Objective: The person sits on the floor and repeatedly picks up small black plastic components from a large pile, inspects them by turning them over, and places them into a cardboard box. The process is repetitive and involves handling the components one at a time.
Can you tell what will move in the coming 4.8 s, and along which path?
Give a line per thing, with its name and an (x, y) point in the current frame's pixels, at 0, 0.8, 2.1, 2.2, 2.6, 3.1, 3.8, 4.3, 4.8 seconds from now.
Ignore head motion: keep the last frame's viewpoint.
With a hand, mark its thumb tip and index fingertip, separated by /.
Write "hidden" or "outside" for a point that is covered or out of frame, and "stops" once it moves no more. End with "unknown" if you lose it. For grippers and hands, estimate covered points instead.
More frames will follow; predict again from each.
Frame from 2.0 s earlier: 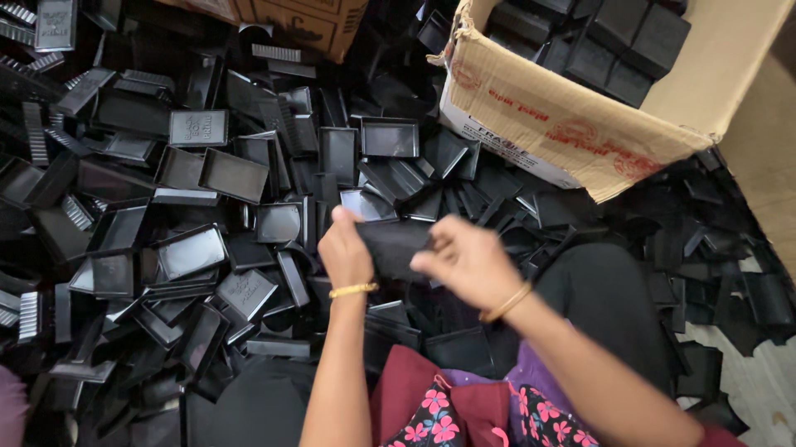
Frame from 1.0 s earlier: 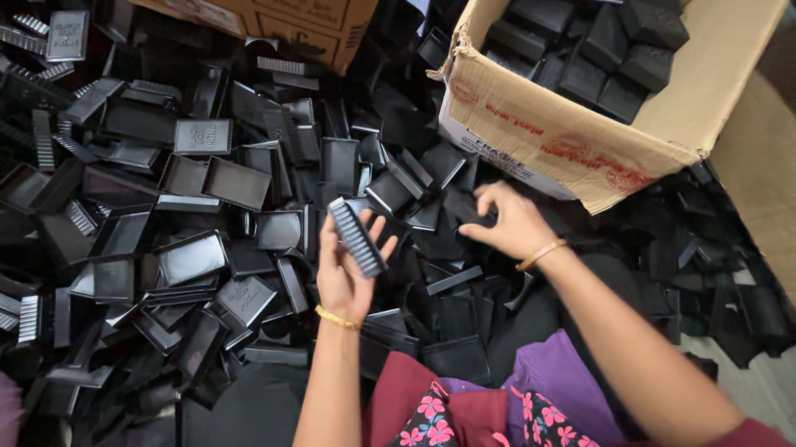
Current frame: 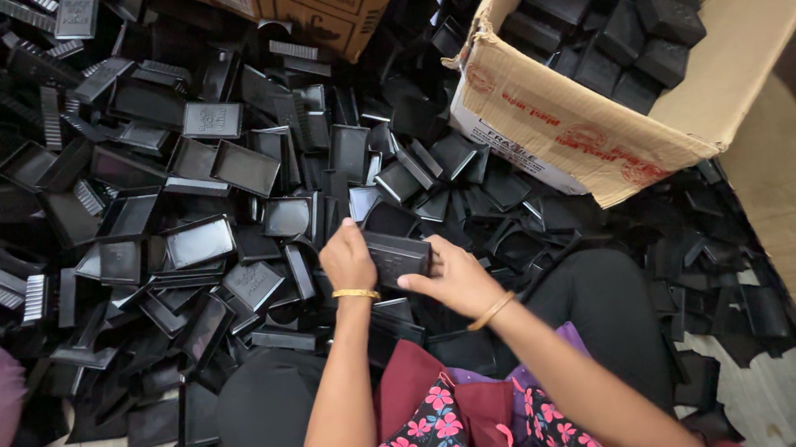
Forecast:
ribbed black plastic box half: (396, 258) (624, 19) (624, 19) (624, 19) (624, 19) (624, 19) (624, 19) hidden hidden
black plastic box tray: (245, 168) (241, 171) (407, 224) (412, 234) (416, 245) (406, 260) (567, 109) outside outside
black plastic box half: hidden hidden (478, 204) (438, 220) (427, 241) (410, 258) (561, 115) outside outside
ribbed black plastic box half: hidden hidden (394, 173) (394, 173) (394, 173) (394, 173) (401, 175) (365, 242) (401, 255)
black plastic box half: hidden hidden hidden hidden (453, 208) (453, 208) (453, 208) (433, 206) (411, 252)
left hand: (345, 220)/(357, 238) (298, 148)/(285, 136) (408, 237)/(412, 204) (390, 221)/(406, 201) (373, 216)/(403, 208) (369, 217)/(378, 231) (418, 188)/(387, 167) (324, 214)/(348, 207) (370, 209)/(403, 210)
right hand: (404, 281)/(411, 258) (382, 250)/(385, 184) (475, 235)/(499, 202) (440, 250)/(466, 222) (420, 272)/(441, 221) (424, 282)/(422, 266) (459, 203)/(445, 186) (440, 248)/(439, 203) (406, 256)/(405, 254)

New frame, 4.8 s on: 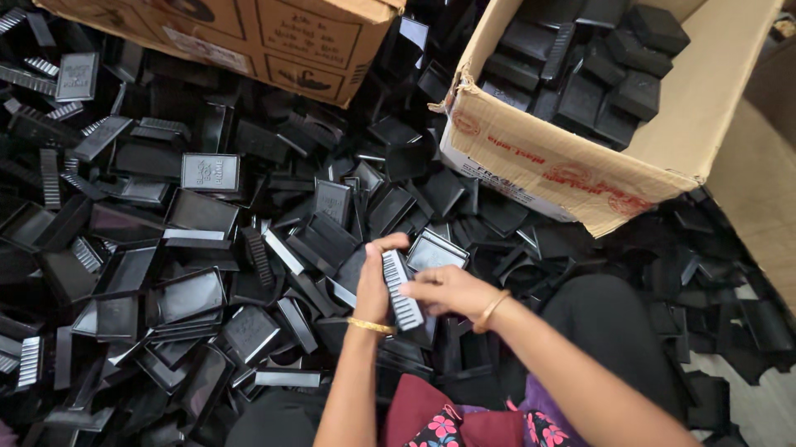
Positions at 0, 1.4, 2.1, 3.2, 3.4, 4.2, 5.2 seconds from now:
ribbed black plastic box half: (400, 291) (635, 95) (635, 95) hidden hidden hidden hidden
black plastic box tray: hidden (365, 257) (381, 274) (640, 94) hidden hidden hidden
black plastic box half: (437, 253) (428, 238) (391, 273) hidden hidden hidden hidden
embossed black plastic box half: (331, 202) (331, 202) (331, 202) (338, 201) (355, 225) (412, 274) hidden
left hand: (368, 245)/(400, 244) (339, 240)/(348, 221) (339, 242)/(362, 226) (357, 214)/(330, 178) (368, 234)/(348, 204) (379, 255)/(404, 246) (513, 313)/(510, 281)
right hand: (406, 291)/(405, 287) (429, 273)/(437, 227) (393, 304)/(389, 256) (454, 266)/(450, 253) (438, 260)/(440, 244) (411, 308)/(428, 261) (565, 225)/(553, 214)

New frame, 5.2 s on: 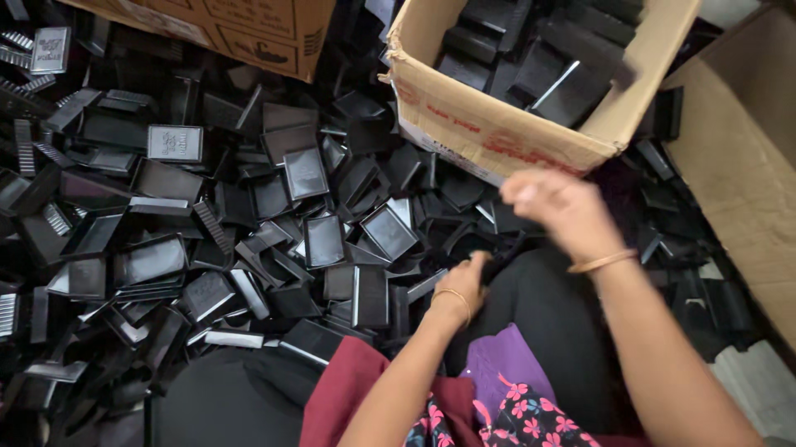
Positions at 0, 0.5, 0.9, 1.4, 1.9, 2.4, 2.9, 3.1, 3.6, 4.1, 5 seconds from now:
black plastic box tray: (495, 263) (367, 237) (332, 252) (336, 278) (335, 271) (355, 264) (357, 261) (363, 258) (385, 261) (377, 246) (528, 73)
ribbed black plastic box half: hidden hidden hidden hidden hidden hidden (425, 309) (417, 321) (395, 258) (384, 243) hidden
black plastic box lid: hidden hidden hidden hidden (443, 230) (463, 259) (493, 220) stops
left hand: (483, 290)/(482, 259) (339, 237)/(339, 219) (309, 247)/(310, 232) (298, 244)/(319, 230) (286, 248)/(323, 230) (312, 234)/(349, 219) (312, 231)/(349, 214) (320, 226)/(351, 209) (361, 222)/(381, 209) (350, 201)/(340, 225) (315, 253)/(302, 218)
right hand: (522, 199)/(515, 189) (491, 216)/(496, 207) (476, 272)/(487, 262) (493, 262)/(502, 242) (465, 229)/(460, 207) (476, 263)/(469, 234) (451, 333)/(418, 296) (438, 340)/(408, 303) (395, 262)/(398, 228) (386, 253)/(386, 251) (398, 233)/(401, 228)

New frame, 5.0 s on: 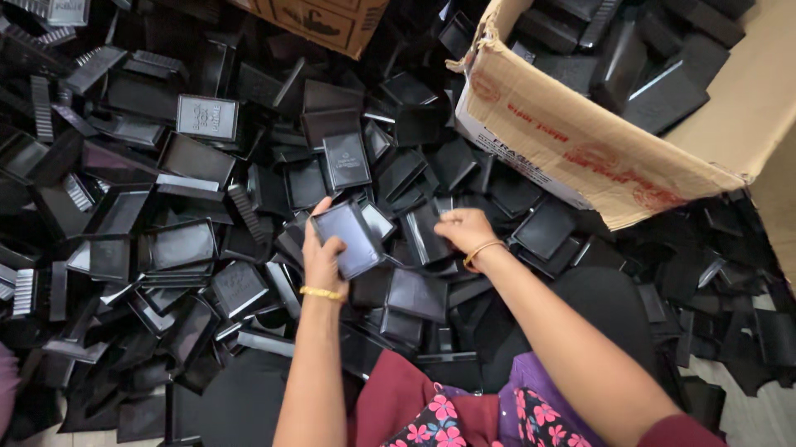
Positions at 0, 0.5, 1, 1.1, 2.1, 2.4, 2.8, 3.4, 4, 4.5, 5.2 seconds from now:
black plastic box tray: (347, 240) (376, 251) (399, 259) (391, 250) (697, 50) (697, 50) (697, 50) (697, 50) hidden hidden hidden
ribbed black plastic box half: (427, 232) (395, 244) (405, 259) (395, 248) hidden hidden hidden hidden hidden hidden hidden
ribbed embossed black plastic box half: hidden hidden hidden hidden (346, 204) (375, 244) (397, 256) (489, 181) (638, 59) stops
black plastic box half: hidden hidden hidden hidden (453, 220) (400, 232) (405, 256) hidden hidden hidden hidden
black plastic box tray: hidden hidden hidden hidden hidden hidden hidden hidden (278, 227) (385, 233) (388, 257)
black plastic box half: hidden hidden hidden hidden hidden hidden hidden hidden (415, 241) (412, 214) (396, 255)
left hand: (344, 241)/(331, 203) (345, 218)/(372, 202) (372, 214)/(374, 220) (364, 210)/(354, 231) (309, 199)/(310, 176) (345, 205)/(382, 190) (363, 206)/(386, 222) (250, 184)/(240, 149) (305, 234)/(313, 223) (372, 223)/(375, 196) (336, 213)/(359, 226)
right hand: (429, 226)/(432, 220) (391, 258)/(405, 212) (407, 241)/(395, 249) (399, 259)/(403, 252) (441, 251)/(453, 204) (389, 241)/(403, 207) (391, 258)/(392, 260) (573, 118)/(531, 106) (439, 265)/(423, 220) (420, 251)/(435, 192) (398, 276)/(405, 265)

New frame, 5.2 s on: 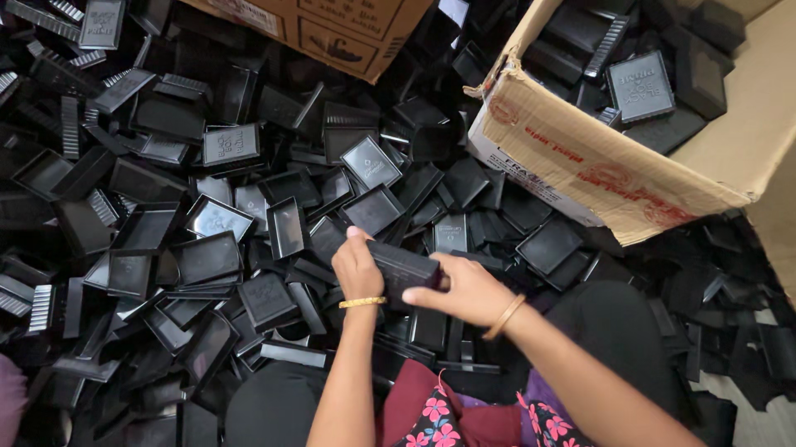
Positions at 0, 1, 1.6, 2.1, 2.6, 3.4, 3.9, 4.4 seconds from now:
black plastic box tray: (400, 273) hidden (698, 2) stops
left hand: (349, 230)/(370, 242) (336, 248)/(330, 233) (334, 237)/(330, 221) (357, 165)/(351, 134) (431, 175)/(432, 156) (395, 168)/(403, 159) (473, 139)/(468, 97) (386, 232)/(405, 215)
right hand: (411, 291)/(417, 281) (405, 174)/(392, 121) (442, 266)/(435, 260) (463, 237)/(458, 213) (455, 242)/(451, 207) (450, 250)/(447, 212) (463, 250)/(452, 221) (463, 247)/(453, 210)

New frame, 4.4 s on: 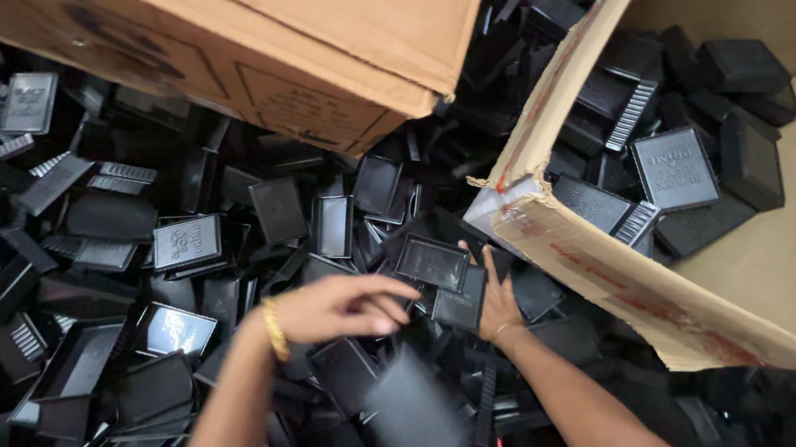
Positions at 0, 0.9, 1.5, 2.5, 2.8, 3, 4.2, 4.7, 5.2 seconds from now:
left hand: (378, 321)/(399, 295) (240, 319)/(246, 292) (271, 154)/(189, 96) outside (239, 197)/(204, 173) (280, 247)/(241, 210) (381, 218)/(384, 184) (379, 300)/(373, 266) (371, 410)/(357, 392)
right hand: (465, 301)/(452, 261) (468, 305)/(453, 266) (470, 316)/(469, 283) (475, 307)/(469, 275) (473, 309)/(468, 276) (473, 304)/(470, 273) (498, 393)/(490, 330) (406, 295)/(409, 238) (407, 406)/(364, 391)

